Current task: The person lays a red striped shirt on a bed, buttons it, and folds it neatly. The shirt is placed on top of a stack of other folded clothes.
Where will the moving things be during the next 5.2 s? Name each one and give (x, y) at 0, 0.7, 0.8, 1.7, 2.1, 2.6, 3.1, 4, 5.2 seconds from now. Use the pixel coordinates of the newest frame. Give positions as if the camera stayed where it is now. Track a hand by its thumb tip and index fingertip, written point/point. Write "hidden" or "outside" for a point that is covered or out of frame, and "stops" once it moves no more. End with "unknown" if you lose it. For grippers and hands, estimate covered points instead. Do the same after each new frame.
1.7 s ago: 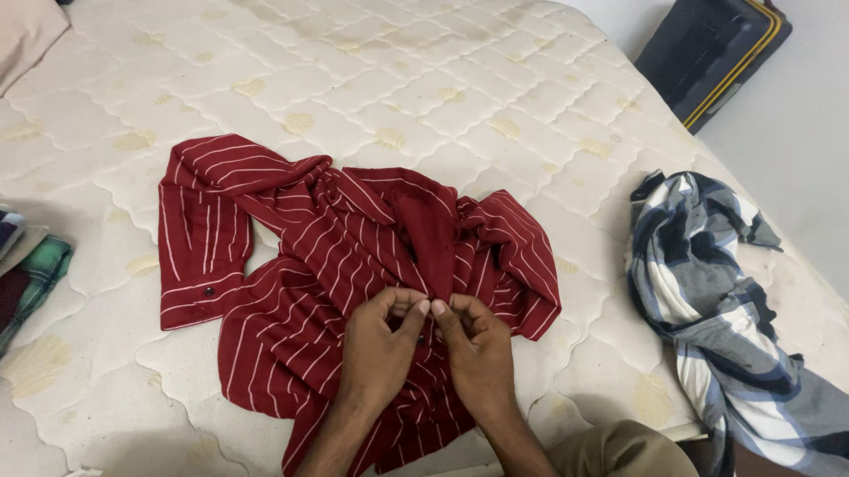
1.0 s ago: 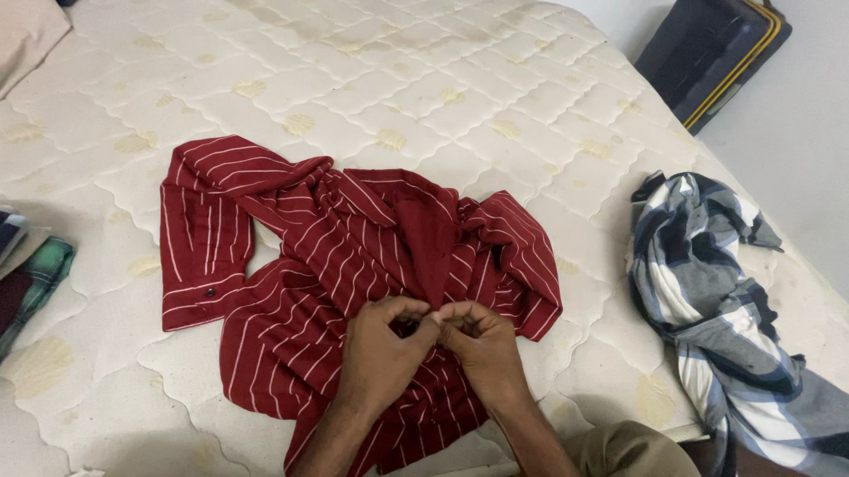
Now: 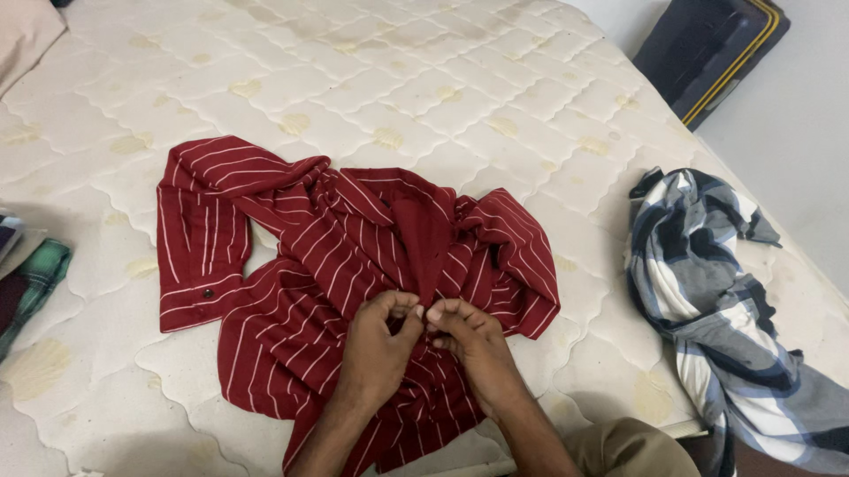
left hand: (420, 311)/(422, 308) (411, 302)/(403, 286) (413, 305)/(397, 278) (381, 340)/(393, 323) (398, 298)/(398, 299) (424, 317)/(422, 314) (423, 313)/(425, 308) (413, 305)/(412, 298) (421, 320)/(418, 304)
right hand: (437, 312)/(428, 317) (453, 309)/(452, 298) (464, 302)/(459, 292) (428, 320)/(433, 333) (417, 324)/(427, 348) (439, 300)/(420, 313) (441, 302)/(426, 310) (441, 317)/(425, 303) (441, 316)/(424, 318)

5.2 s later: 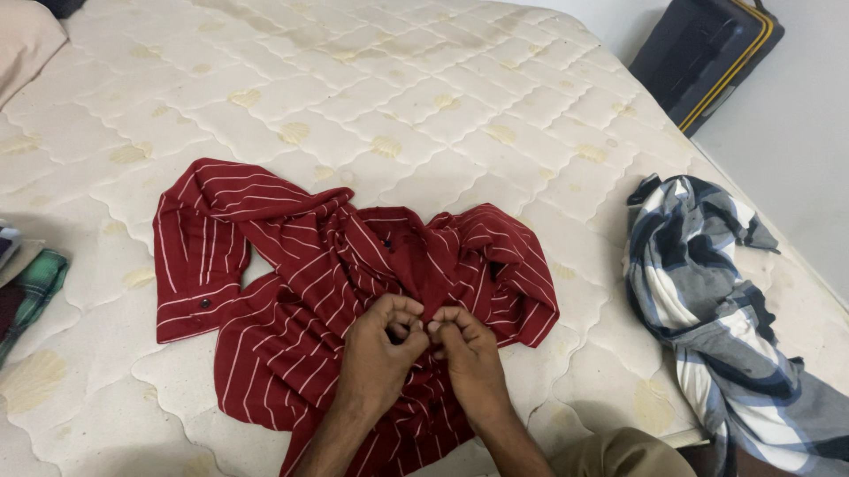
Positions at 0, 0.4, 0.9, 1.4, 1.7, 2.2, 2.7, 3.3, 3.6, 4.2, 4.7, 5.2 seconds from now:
left hand: (421, 330)/(418, 313) (427, 367)/(427, 351) (420, 337)/(394, 282) (387, 332)/(375, 296) (370, 341)/(390, 310) (375, 313)/(367, 296) (403, 317)/(398, 306) (407, 314)/(411, 319) (410, 315)/(413, 316) (410, 311)/(411, 308) (409, 310)/(411, 307) (413, 323)/(417, 313)
right hand: (441, 324)/(424, 326) (443, 311)/(441, 313) (446, 314)/(447, 305) (484, 304)/(466, 315) (446, 309)/(438, 321) (411, 353)/(418, 374) (489, 298)/(481, 299) (431, 316)/(428, 334) (430, 317)/(425, 330) (426, 322)/(428, 331) (435, 320)/(424, 321) (426, 329)/(431, 337)

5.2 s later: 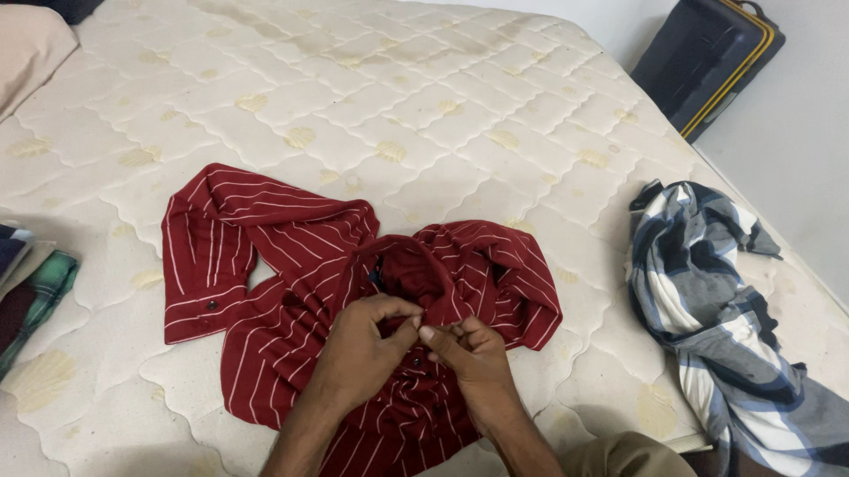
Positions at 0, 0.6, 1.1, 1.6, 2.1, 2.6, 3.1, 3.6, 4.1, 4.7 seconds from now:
red striped shirt: (374, 325) (374, 323) (374, 321) (362, 327) (353, 331) (353, 307) (363, 298) (339, 288) (340, 240) (327, 227)
left hand: (418, 324)/(421, 314) (420, 318)/(425, 328) (425, 324)/(423, 324) (402, 386)/(403, 345) (351, 404)/(306, 382) (316, 331)/(311, 331) (243, 212)/(237, 185) (96, 174)/(44, 62) outside outside
right hand: (430, 330)/(435, 338) (439, 320)/(431, 326) (447, 318)/(437, 326) (435, 317)/(431, 308) (377, 381)/(410, 282) (421, 370)/(397, 327) (484, 194)/(479, 195) (530, 214)/(573, 104) (593, 47)/(657, 52) outside

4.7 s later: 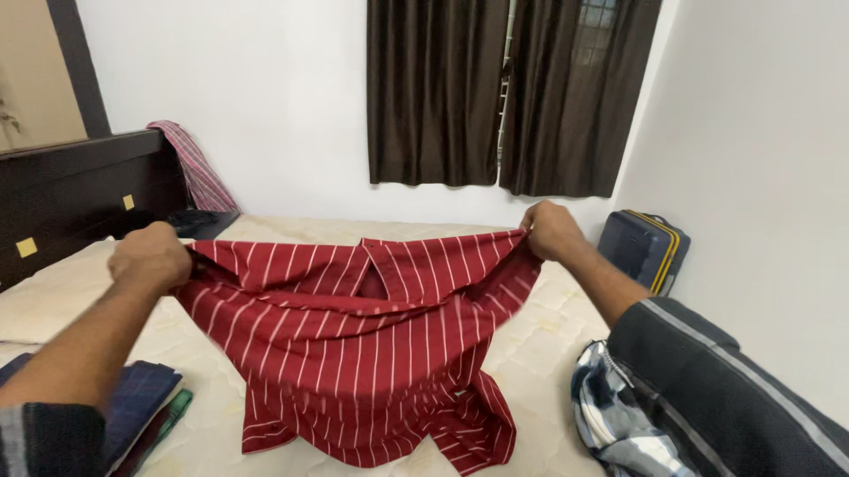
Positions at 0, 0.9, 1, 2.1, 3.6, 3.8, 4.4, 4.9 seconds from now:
red striped shirt: (365, 342) (343, 335) (342, 333) (380, 280) (489, 317) (398, 340) (331, 374) (341, 383)
left hand: (183, 266)/(170, 260) (125, 218)/(104, 234) (123, 220)/(116, 244) (203, 102)/(190, 129) (373, 320)/(363, 335) (303, 339)/(307, 364) (225, 408)/(221, 424) (265, 390)/(266, 382)
right hand: (528, 234)/(524, 233) (528, 228)/(528, 222) (534, 230)/(535, 225) (537, 146)/(552, 120) (453, 147)/(479, 108) (359, 226)/(384, 191) (279, 305)/(295, 280) (291, 308)/(291, 297)

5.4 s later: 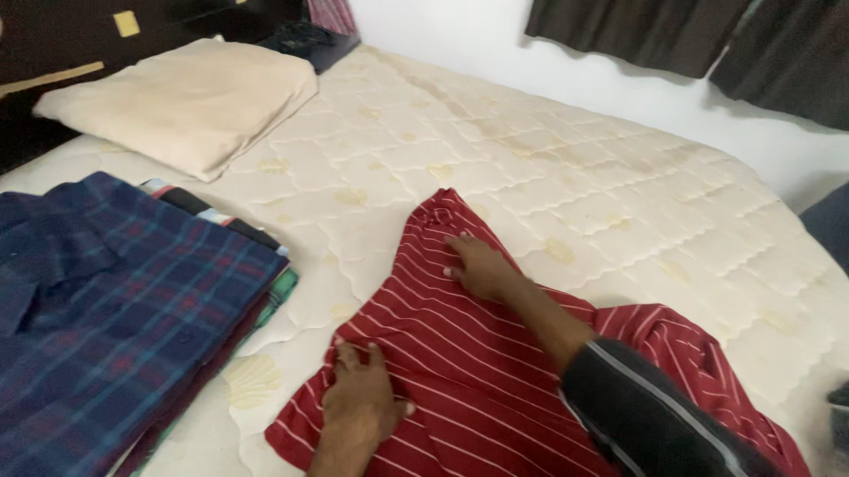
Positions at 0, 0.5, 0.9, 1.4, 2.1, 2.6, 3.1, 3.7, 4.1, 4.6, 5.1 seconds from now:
red striped shirt: (511, 378) (520, 411) (540, 391) (540, 381) (530, 358) (537, 359) (534, 347) (535, 368) (537, 368) (538, 358) (536, 338)
left hand: (413, 414)/(371, 345) (521, 401)/(500, 342) (538, 442)/(496, 362) (610, 369)/(601, 323) (596, 387)/(590, 296) (593, 392)/(582, 295) (591, 387)/(579, 294) (466, 245)/(451, 225) (426, 248)/(406, 237) (453, 234)/(451, 222) (498, 277)/(490, 233)
right hand: (448, 272)/(451, 239) (627, 331)/(621, 294) (690, 268)/(690, 270) (691, 328)/(693, 325) (783, 283)/(779, 293) (691, 316)/(730, 289) (717, 240)/(731, 226) (693, 333)/(701, 351) (721, 340)/(736, 357) (668, 305)/(673, 299) (624, 317)/(634, 288)

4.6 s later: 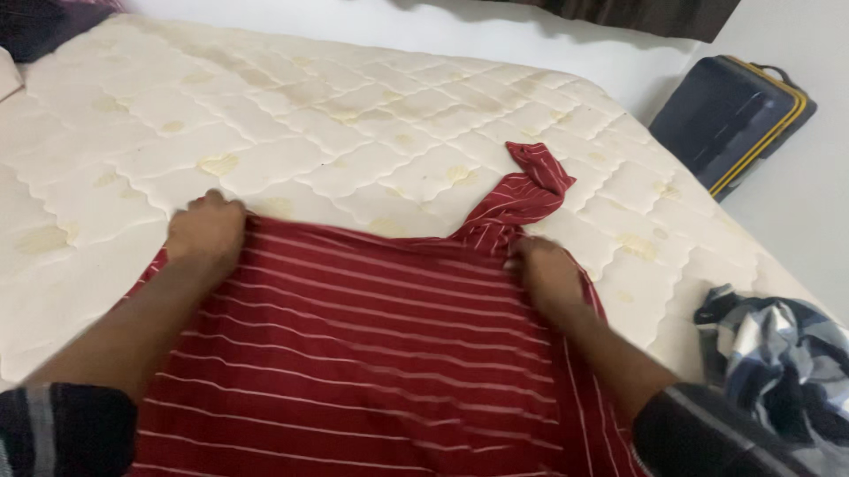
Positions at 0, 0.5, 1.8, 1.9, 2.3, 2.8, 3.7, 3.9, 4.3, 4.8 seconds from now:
red striped shirt: (371, 368) (357, 348) outside outside outside outside outside outside outside (320, 457)
left hand: (229, 237)/(227, 220) (289, 283)/(272, 225) outside outside outside outside outside outside outside outside
right hand: (507, 260)/(512, 252) (457, 291)/(468, 251) outside outside outside outside outside outside outside (48, 434)/outside

